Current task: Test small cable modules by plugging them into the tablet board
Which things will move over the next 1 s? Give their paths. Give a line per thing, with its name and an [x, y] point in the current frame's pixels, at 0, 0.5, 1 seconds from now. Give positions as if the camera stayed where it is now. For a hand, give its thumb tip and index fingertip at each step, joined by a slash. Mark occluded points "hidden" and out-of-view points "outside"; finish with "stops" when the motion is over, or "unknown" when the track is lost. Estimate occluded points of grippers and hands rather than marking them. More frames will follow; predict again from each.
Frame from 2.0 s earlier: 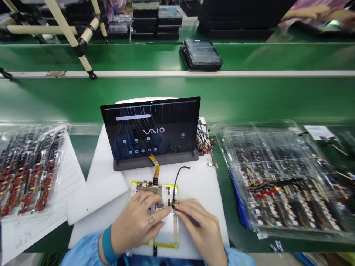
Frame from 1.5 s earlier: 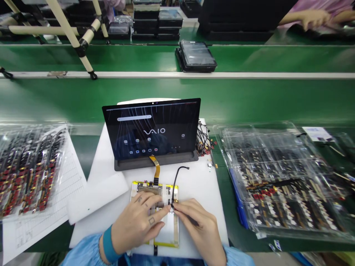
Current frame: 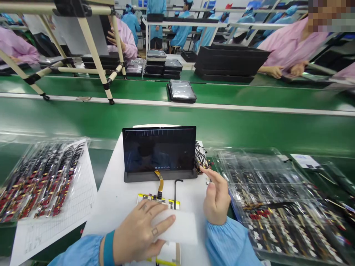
left hand: [161, 231]/[175, 218] [170, 231]/[177, 225] [162, 232]/[171, 228]
right hand: [210, 182]/[206, 169] [201, 181]/[197, 172] [186, 182]/[183, 183]

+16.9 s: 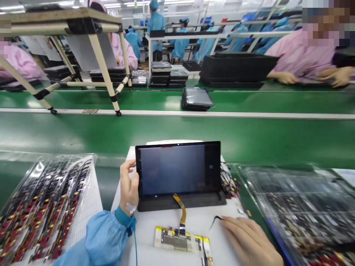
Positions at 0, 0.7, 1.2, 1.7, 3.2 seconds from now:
white foam sheet: [171, 259] [167, 263] [140, 258] [110, 254] [110, 254]
black flex cable module: [209, 233] [204, 240] stops
left hand: [136, 172]/[135, 161] [167, 256]/[178, 247] unknown
right hand: [229, 231]/[221, 222] [190, 215]/[188, 190] [216, 213]/[214, 193] [209, 215]/[211, 192] [229, 214]/[221, 203]

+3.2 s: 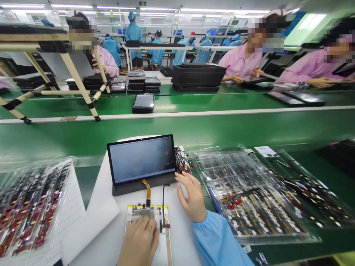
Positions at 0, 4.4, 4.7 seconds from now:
black flex cable module: hidden [187, 218] [175, 214]
left hand: [150, 225]/[155, 231] [149, 235]/[156, 243] [150, 233]/[155, 240]
right hand: [180, 184]/[174, 178] [202, 228]/[190, 221] [193, 247]/[186, 231]

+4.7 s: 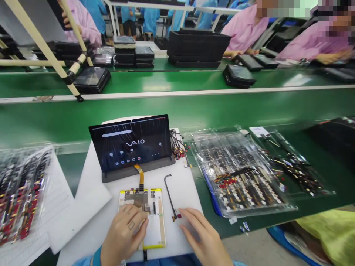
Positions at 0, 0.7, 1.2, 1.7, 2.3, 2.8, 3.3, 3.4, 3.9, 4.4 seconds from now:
black flex cable module: [169, 196] [162, 189] [159, 189] stops
left hand: [143, 216]/[149, 221] [147, 213]/[151, 216] [148, 215]/[153, 215] [149, 219]/[159, 212] stops
right hand: [185, 223]/[179, 211] [166, 210]/[161, 210] stops

